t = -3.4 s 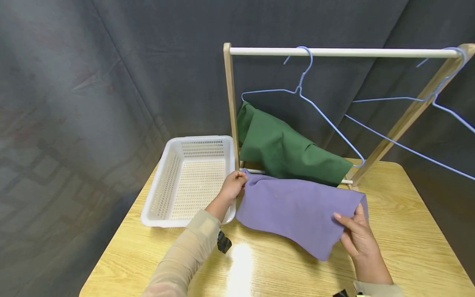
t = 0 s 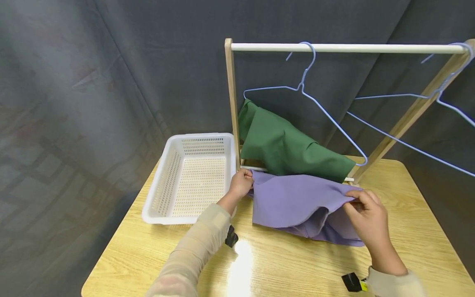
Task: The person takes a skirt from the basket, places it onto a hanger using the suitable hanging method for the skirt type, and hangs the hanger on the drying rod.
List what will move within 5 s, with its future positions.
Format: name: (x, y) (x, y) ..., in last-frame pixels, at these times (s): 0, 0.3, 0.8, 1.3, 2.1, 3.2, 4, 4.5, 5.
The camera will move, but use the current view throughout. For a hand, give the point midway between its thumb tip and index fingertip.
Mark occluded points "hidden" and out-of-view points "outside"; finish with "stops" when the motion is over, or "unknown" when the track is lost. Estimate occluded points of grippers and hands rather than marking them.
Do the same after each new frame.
purple skirt: (303, 205) (305, 207) (303, 208) (303, 206) (302, 208) (302, 208) (308, 206) (311, 207) (314, 208)
left hand: (255, 178) (255, 179) (255, 179) (256, 180) (263, 195) unknown
right hand: (351, 201) (357, 203) (347, 208) (342, 209) (339, 199) (351, 195) (373, 197) (381, 203) (379, 204)

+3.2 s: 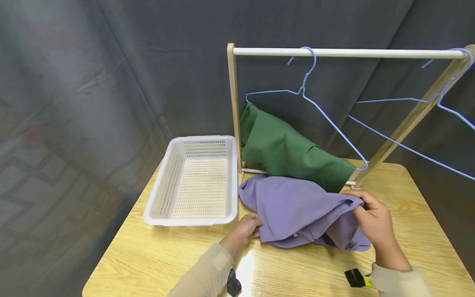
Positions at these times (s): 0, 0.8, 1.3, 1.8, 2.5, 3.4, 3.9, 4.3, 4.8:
purple skirt: (303, 210) (309, 209) stops
right hand: (352, 198) (374, 200) (383, 207) (380, 207) (377, 207) (372, 209) (370, 209) (365, 209) (368, 205)

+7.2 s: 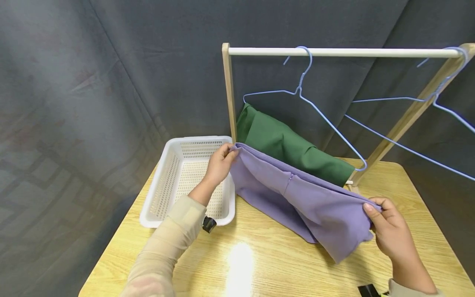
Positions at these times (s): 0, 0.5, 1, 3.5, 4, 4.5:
purple skirt: (304, 200) (301, 199) (294, 202) (296, 234) (295, 238) (294, 239)
left hand: (240, 151) (236, 141) (235, 131) (269, 167) (270, 175) (274, 193)
right hand: (374, 210) (372, 209) (353, 216) unknown

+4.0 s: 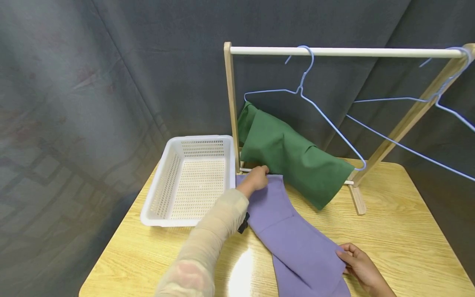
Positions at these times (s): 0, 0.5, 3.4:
left hand: (271, 175) (274, 192) (250, 212)

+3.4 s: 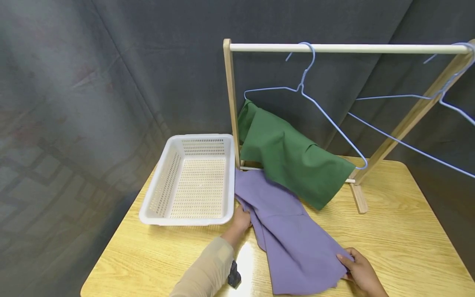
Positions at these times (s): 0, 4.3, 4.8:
left hand: (251, 211) (244, 222) (247, 228)

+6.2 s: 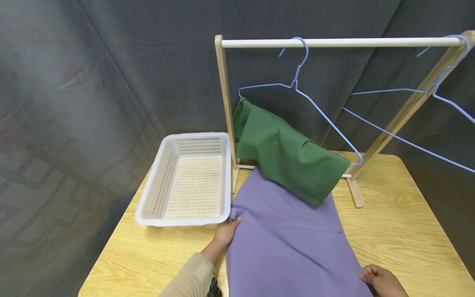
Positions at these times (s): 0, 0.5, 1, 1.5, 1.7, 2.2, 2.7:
left hand: (237, 214) (237, 212) (239, 218) (240, 209) (245, 213) (249, 220) (266, 224)
right hand: (365, 281) (367, 287) (369, 287) (365, 276) (366, 272) (370, 254) (378, 237)

